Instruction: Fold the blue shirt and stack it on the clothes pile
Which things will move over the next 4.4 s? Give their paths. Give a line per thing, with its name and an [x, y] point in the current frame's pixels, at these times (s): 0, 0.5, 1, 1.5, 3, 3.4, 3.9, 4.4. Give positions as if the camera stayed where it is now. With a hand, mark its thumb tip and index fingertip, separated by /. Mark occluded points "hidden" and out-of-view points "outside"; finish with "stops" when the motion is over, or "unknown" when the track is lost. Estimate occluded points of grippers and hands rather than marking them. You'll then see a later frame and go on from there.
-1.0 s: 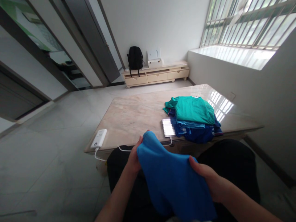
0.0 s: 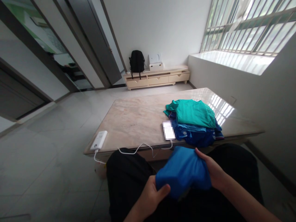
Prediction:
blue shirt: [184, 171] [175, 171] [175, 164] [173, 173] [172, 162] [174, 162] stops
left hand: [164, 181]/[167, 184] [163, 158]/[165, 161] [161, 154]/[165, 158] [159, 155]/[161, 159] [160, 156]/[157, 155] [161, 158]/[160, 157] [162, 165]/[162, 157] [162, 168]/[166, 162]
right hand: [192, 150]/[184, 157] [191, 177]/[188, 177] [191, 159]/[186, 158] [186, 168]/[184, 171] [189, 159]/[189, 156] [190, 155]/[189, 151] [189, 157]/[189, 153] [185, 157]/[185, 152]

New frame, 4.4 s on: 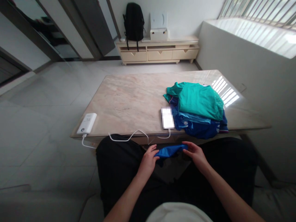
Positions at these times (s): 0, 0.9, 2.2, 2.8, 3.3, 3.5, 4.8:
blue shirt: [170, 152] [170, 150] [177, 158] [184, 161] [184, 169] [186, 172] [209, 91]
left hand: [156, 157]/[161, 151] [154, 150]/[158, 148] [159, 159]/[162, 154] [160, 157]/[160, 159] [158, 162]/[159, 165] [158, 167]/[159, 169] [187, 46]/[182, 48]
right hand: [183, 149]/[182, 143] [184, 147]/[185, 144] [200, 151]/[195, 150] [224, 156]/[218, 155] [227, 164]/[222, 163] [229, 169]/[224, 168] outside/[281, 45]

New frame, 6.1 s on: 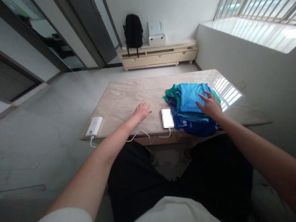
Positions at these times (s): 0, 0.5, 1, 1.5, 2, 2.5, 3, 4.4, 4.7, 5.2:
blue shirt: [193, 97] [193, 97] [193, 97] [193, 97] [193, 97] [193, 97] [193, 97] [151, 86] [143, 89] [127, 102]
pile of green and navy clothes: [194, 112] [194, 112] [194, 112] [194, 112] [194, 112] [194, 112] [194, 112] [156, 95] [148, 101] [136, 113]
left hand: [151, 111]/[151, 106] [140, 114]/[135, 109] unknown
right hand: [197, 102]/[200, 96] [192, 108]/[195, 100] [193, 108]/[195, 101] [193, 108]/[195, 101] [193, 108]/[195, 101] [193, 108]/[195, 101] [193, 107]/[195, 100] [152, 93]/[153, 89] [142, 98]/[144, 93] [127, 113]/[131, 105]

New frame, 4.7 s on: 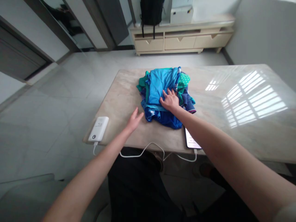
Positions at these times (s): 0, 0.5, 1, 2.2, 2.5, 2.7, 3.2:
blue shirt: [163, 86] [141, 104] [145, 104] stops
pile of green and navy clothes: [166, 101] [150, 117] stops
left hand: [142, 114]/[138, 107] [120, 116]/[116, 107] [151, 108]/[148, 99] [153, 106]/[152, 97] [151, 106]/[150, 100] [153, 107]/[151, 102] [154, 104]/[152, 100]
right hand: [160, 98]/[163, 91] [140, 117]/[145, 106] [166, 153]/[159, 143] [189, 189]/[185, 187] [190, 189]/[186, 186] [190, 189]/[187, 186] [190, 194]/[185, 190]

